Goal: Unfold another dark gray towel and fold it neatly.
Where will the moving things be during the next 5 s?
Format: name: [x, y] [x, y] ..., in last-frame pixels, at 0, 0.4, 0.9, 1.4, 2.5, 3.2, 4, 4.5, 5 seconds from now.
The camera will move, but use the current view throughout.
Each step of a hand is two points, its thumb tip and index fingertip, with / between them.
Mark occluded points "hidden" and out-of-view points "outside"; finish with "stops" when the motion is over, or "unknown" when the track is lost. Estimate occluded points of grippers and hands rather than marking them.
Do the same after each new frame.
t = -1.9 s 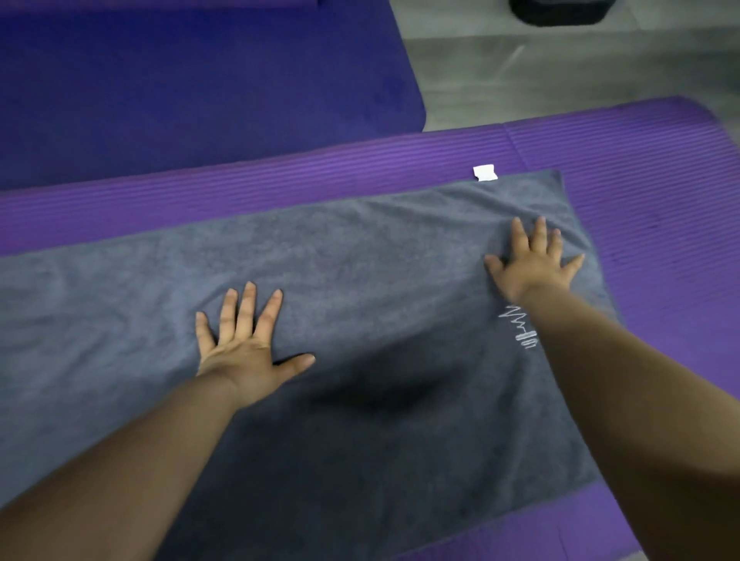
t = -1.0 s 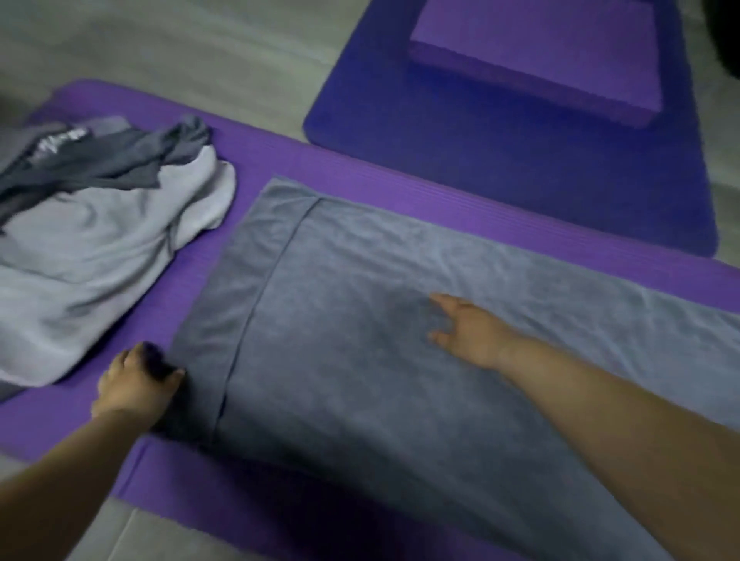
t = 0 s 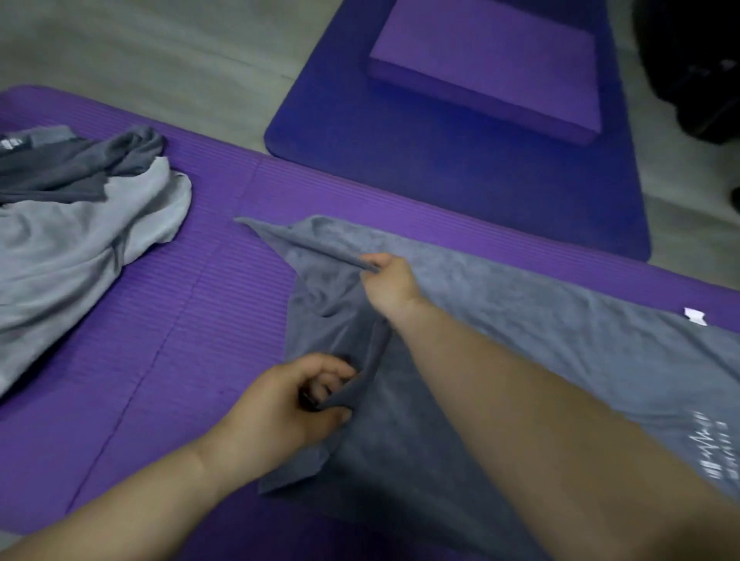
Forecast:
dark gray towel: [474, 364] [664, 463] [653, 445] [620, 439] [594, 449] [626, 465] [555, 437] [568, 428] [577, 433]
left hand: [357, 426]/[378, 373] [682, 487]/[705, 468] outside outside/[621, 515] [650, 542]/[614, 500] [516, 448]/[532, 365] [589, 463]/[542, 402] [516, 327]/[534, 299] [536, 278]/[531, 237]
right hand: [364, 273]/[358, 261] [599, 302]/[605, 310] outside outside outside [662, 424]/[651, 409] [676, 392]/[681, 390] [687, 362]/[677, 366] [737, 365]/outside

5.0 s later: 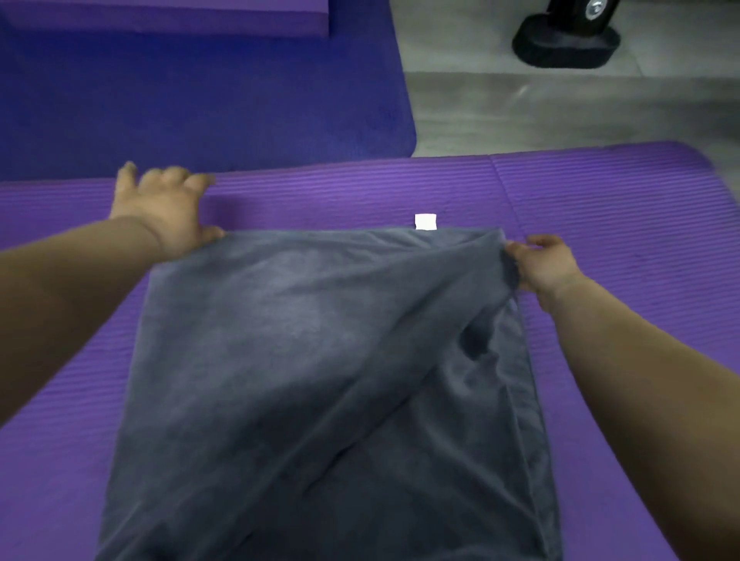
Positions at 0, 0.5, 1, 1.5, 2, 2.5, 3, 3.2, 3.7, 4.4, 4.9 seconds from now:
dark gray towel: [330, 387] [322, 396] [326, 401] [334, 401] [311, 391] hidden outside hidden hidden [260, 375] [278, 366]
left hand: [226, 227]/[210, 175] [293, 394]/[296, 336] outside/[301, 519] [187, 555]/[184, 553] [17, 333]/[44, 323] unknown
right hand: [498, 240]/[509, 237] [498, 461]/[522, 478] [552, 500]/[566, 512] [527, 538]/[549, 515] [602, 375]/[609, 390] outside outside outside unknown

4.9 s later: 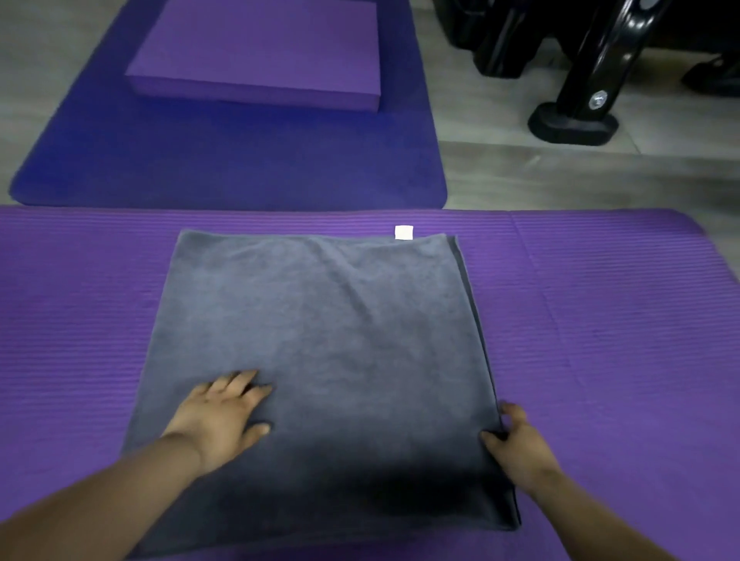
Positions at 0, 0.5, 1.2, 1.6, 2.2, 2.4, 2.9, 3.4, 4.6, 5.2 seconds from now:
dark gray towel: [324, 376] [325, 336] [226, 382] [220, 377] [217, 379] [217, 379] [212, 380] [215, 392] [224, 377] [219, 377]
left hand: [275, 412]/[274, 369] [482, 337]/[470, 290] [210, 321]/[235, 271] [211, 305]/[208, 279] [91, 392]/[112, 378] [81, 539]/outside [121, 520]/[87, 540] [116, 410]/[114, 403] [119, 507]/[105, 492] [141, 521]/[170, 442]
right hand: [483, 437]/[490, 414] [466, 425]/[468, 381] [207, 428]/[216, 392] [178, 461]/[185, 411] [189, 454]/[194, 417] [152, 492]/[158, 471] [172, 481]/[176, 475] [260, 412]/[279, 383] [128, 363]/[159, 331] [208, 339]/[194, 330]

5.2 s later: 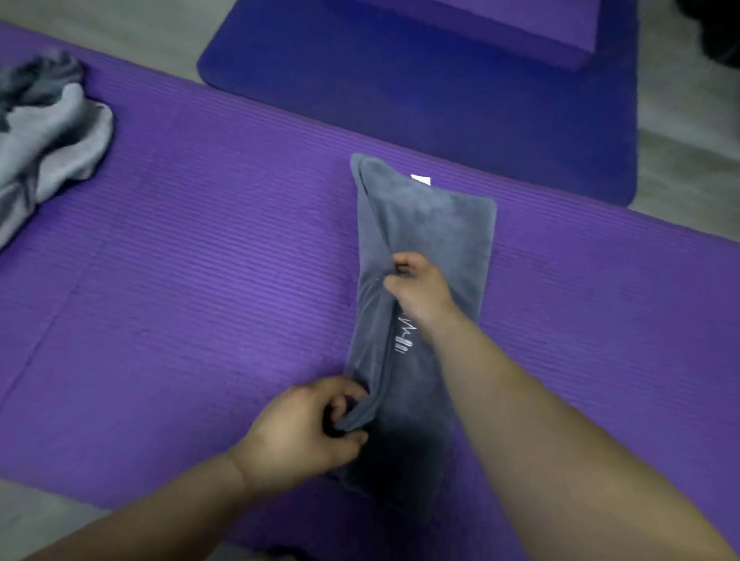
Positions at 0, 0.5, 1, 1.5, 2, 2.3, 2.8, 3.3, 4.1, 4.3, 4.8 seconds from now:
dark gray towel: [405, 324] [436, 334] [434, 336] [426, 343] [429, 337] [429, 337] [428, 338] [443, 323] [442, 303] [447, 304] [439, 297]
left hand: [366, 446]/[386, 378] [395, 482]/[410, 418] [390, 464]/[404, 409] [397, 410]/[401, 344] [403, 397]/[400, 347] [369, 432]/[385, 391] [303, 493]/[363, 415] [427, 411]/[410, 381] [448, 353]/[419, 278] [432, 346]/[437, 286] [383, 367]/[439, 297]
right hand: [386, 280]/[374, 266] [468, 335]/[464, 318] [480, 264]/[499, 251] [443, 253]/[450, 213] [462, 426]/[445, 418] [439, 532]/[404, 493] [433, 484]/[420, 467] [477, 385]/[486, 388] [450, 348]/[463, 356] [459, 349]/[491, 308] [458, 421]/[447, 337]

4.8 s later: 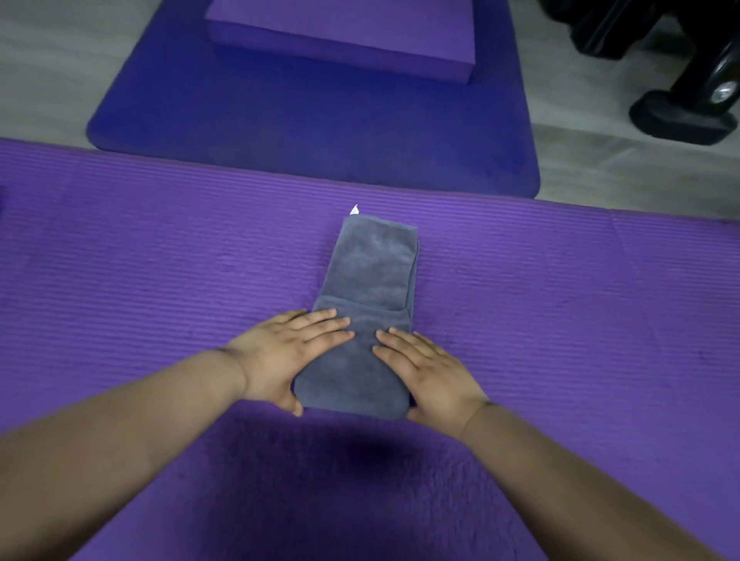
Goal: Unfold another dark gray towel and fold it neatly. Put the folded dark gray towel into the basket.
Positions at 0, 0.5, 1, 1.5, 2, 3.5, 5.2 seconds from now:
dark gray towel: [367, 318] [352, 394] [360, 333] [359, 325] [353, 335] hidden outside
left hand: [310, 406]/[358, 320] [312, 482]/[349, 397] [321, 282]/[323, 275] [344, 302]/[313, 300] [346, 307]/[341, 310] unknown
right hand: [401, 445]/[376, 358] [388, 451]/[366, 397] [360, 346]/[383, 321] [359, 319]/[386, 320] [346, 332]/[386, 317] unknown

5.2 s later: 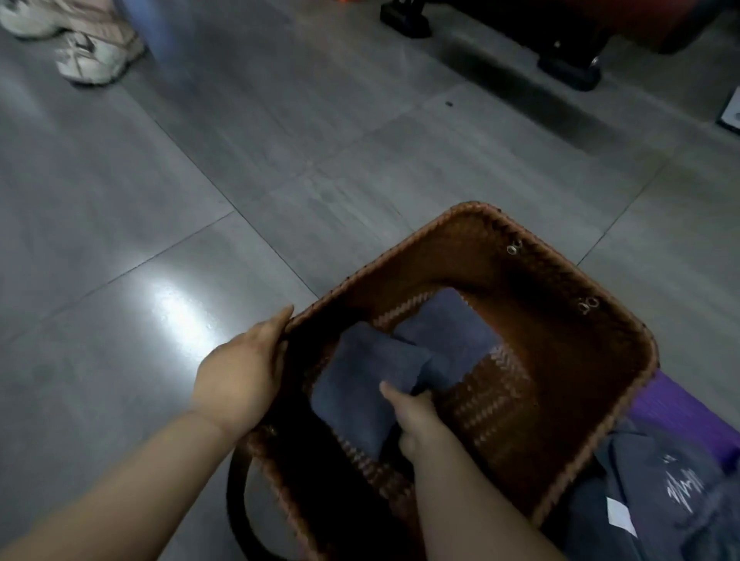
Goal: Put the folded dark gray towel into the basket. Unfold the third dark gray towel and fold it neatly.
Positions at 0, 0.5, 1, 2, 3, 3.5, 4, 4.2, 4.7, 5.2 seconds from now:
folded dark gray towel: [451, 333] [451, 333] [447, 339] [409, 333] [437, 357] stops
dark gray towel with white logo: [659, 497] [659, 497] [659, 497] [659, 497] [659, 497] [637, 552] outside outside outside hidden
left hand: [286, 326]/[290, 285] [296, 337]/[304, 295] [295, 337]/[304, 296] [296, 346]/[296, 319] [633, 523]/[618, 498] [585, 548]/[565, 511] [592, 550]/[580, 523] [630, 549]/[629, 527] unknown
right hand: [379, 382]/[400, 383] [371, 404]/[362, 411] [443, 349]/[472, 354] [387, 339]/[415, 301] [709, 486]/[694, 470] outside outside outside outside unknown

